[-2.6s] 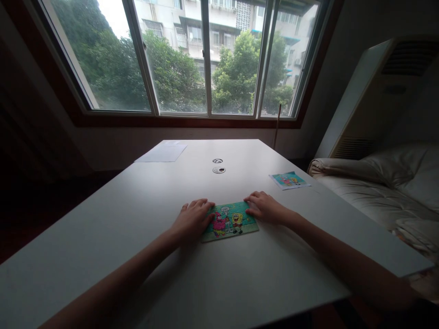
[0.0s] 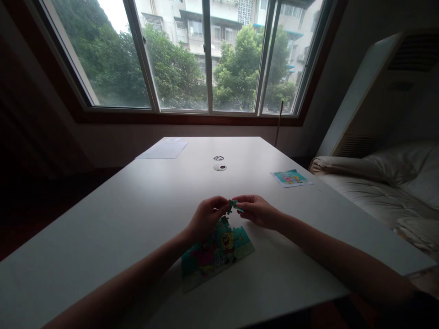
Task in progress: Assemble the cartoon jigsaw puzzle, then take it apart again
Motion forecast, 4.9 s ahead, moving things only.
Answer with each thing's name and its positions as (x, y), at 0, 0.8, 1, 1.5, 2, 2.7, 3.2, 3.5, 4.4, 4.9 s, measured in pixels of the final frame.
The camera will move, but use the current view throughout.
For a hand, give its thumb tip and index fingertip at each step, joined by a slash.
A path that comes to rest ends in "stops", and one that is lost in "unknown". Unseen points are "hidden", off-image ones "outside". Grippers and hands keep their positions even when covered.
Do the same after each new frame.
left hand: (232, 207)/(231, 208) (239, 210)/(240, 204) (238, 212)/(239, 204) (231, 202)/(231, 201) (233, 202)/(231, 202) (231, 201)/(232, 200) (231, 202)/(232, 201) (224, 204)/(224, 203) (223, 221)/(224, 219) (230, 215)/(227, 211)
right hand: (236, 205)/(233, 201) (234, 204)/(236, 199) (233, 205)/(236, 200) (235, 202)/(233, 198) (235, 207)/(235, 202) (237, 204)/(235, 199) (238, 204)/(235, 200) (238, 206)/(236, 202) (245, 218)/(243, 216) (230, 218)/(230, 215)

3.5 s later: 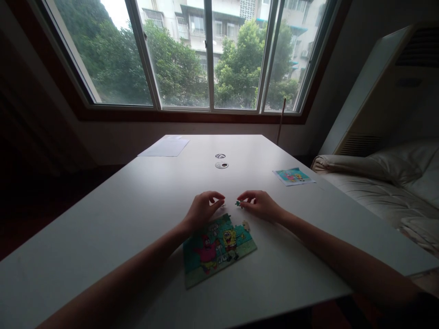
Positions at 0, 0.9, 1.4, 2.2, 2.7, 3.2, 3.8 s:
cartoon jigsaw puzzle: (218, 249) (219, 250) (222, 245) (224, 242) (225, 243) (220, 246) (219, 249)
green puzzle edge section: hidden hidden hidden hidden hidden (253, 225) (245, 211)
left hand: (226, 201)/(226, 201) (225, 219)/(225, 217) (231, 213)/(228, 208) (230, 205)/(228, 210) (219, 203)/(219, 201) (231, 242)/(234, 221) (237, 218)/(235, 213)
right hand: (240, 204)/(238, 200) (247, 216)/(245, 213) (232, 216)/(231, 212) (233, 209)/(229, 207) (242, 209)/(239, 207) (257, 246)/(249, 220) (236, 209)/(236, 205)

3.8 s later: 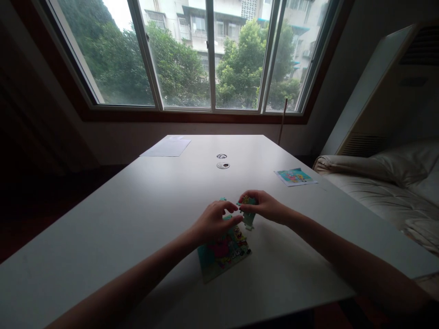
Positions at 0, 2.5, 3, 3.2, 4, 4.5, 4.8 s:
green puzzle edge section: (249, 211) hidden (231, 207) (230, 210) (234, 208) hidden hidden
right hand: (241, 209)/(240, 206) (242, 201)/(238, 197) (237, 202)/(238, 206) (241, 198)/(240, 203) (236, 210)/(233, 203) (241, 206)/(242, 202) (239, 224)/(235, 211)

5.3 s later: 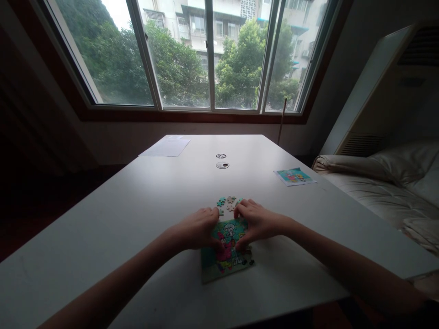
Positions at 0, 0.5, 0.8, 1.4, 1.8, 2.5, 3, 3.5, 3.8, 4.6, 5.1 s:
cartoon jigsaw puzzle: (226, 249) (227, 248) (229, 243) (231, 239) (232, 239) (236, 244) stops
left hand: (221, 250)/(220, 225) (224, 244)/(227, 228) (227, 238)/(228, 233) (232, 223)/(232, 222) (233, 211)/(229, 215) (234, 204)/(230, 206) (234, 203)/(227, 204) (234, 202)/(226, 202) (232, 200)/(225, 199) (235, 202)/(232, 202) (225, 202)/(226, 195)
right hand: (240, 250)/(237, 220) (237, 237)/(231, 222) (236, 228)/(234, 225) (238, 206)/(238, 212) (238, 202)/(236, 209) (237, 200)/(236, 205) (233, 206)/(233, 206) (235, 210)/(236, 202) (238, 209)/(233, 213) (237, 201)/(237, 201) (240, 201)/(239, 197)

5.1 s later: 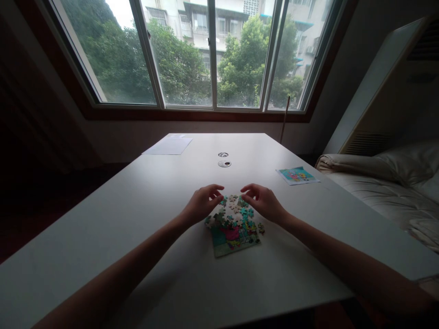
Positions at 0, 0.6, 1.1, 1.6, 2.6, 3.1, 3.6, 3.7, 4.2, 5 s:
left hand: (226, 199)/(227, 192) (225, 213)/(225, 216) (232, 205)/(233, 202) (233, 200)/(232, 198) (229, 199)/(231, 198) (232, 207)/(235, 197) (234, 201)/(233, 206) (235, 200)/(234, 206) (226, 213)/(228, 206) (224, 232)/(224, 221)
right hand: (241, 197)/(240, 193) (235, 221)/(234, 213) (236, 211)/(236, 206) (237, 205)/(239, 198) (238, 201)/(238, 196) (239, 202)/(238, 199) (242, 199)/(242, 198) (243, 202)/(242, 200) (241, 226)/(238, 222) (247, 230)/(243, 222)

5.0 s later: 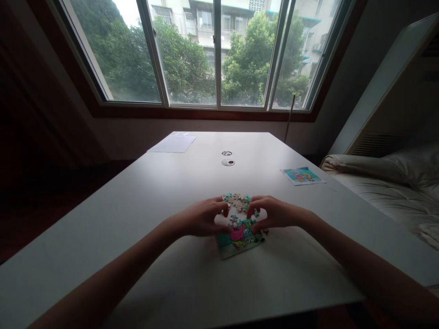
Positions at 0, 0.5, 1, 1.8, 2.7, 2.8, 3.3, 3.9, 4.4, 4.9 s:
cartoon jigsaw puzzle: (239, 238) (234, 237) (232, 238) (231, 235) (220, 238) (219, 239) (219, 239) (219, 239) (221, 236) (230, 235)
left hand: (228, 230)/(228, 218) (217, 248)/(220, 228) (226, 260)/(228, 226) (230, 250)/(232, 226) (231, 223)/(231, 220) (231, 214)/(230, 212) (226, 201)/(230, 202) (238, 221)/(236, 218) (209, 246)/(213, 223) (224, 235)/(218, 223)
right hand: (253, 228)/(248, 220) (257, 230)/(248, 221) (251, 221)/(249, 215) (241, 224)/(240, 223) (256, 250)/(249, 229) (257, 250)/(251, 229) (257, 242)/(251, 235) (247, 218)/(247, 216) (255, 243)/(249, 230) (244, 245)/(240, 229)

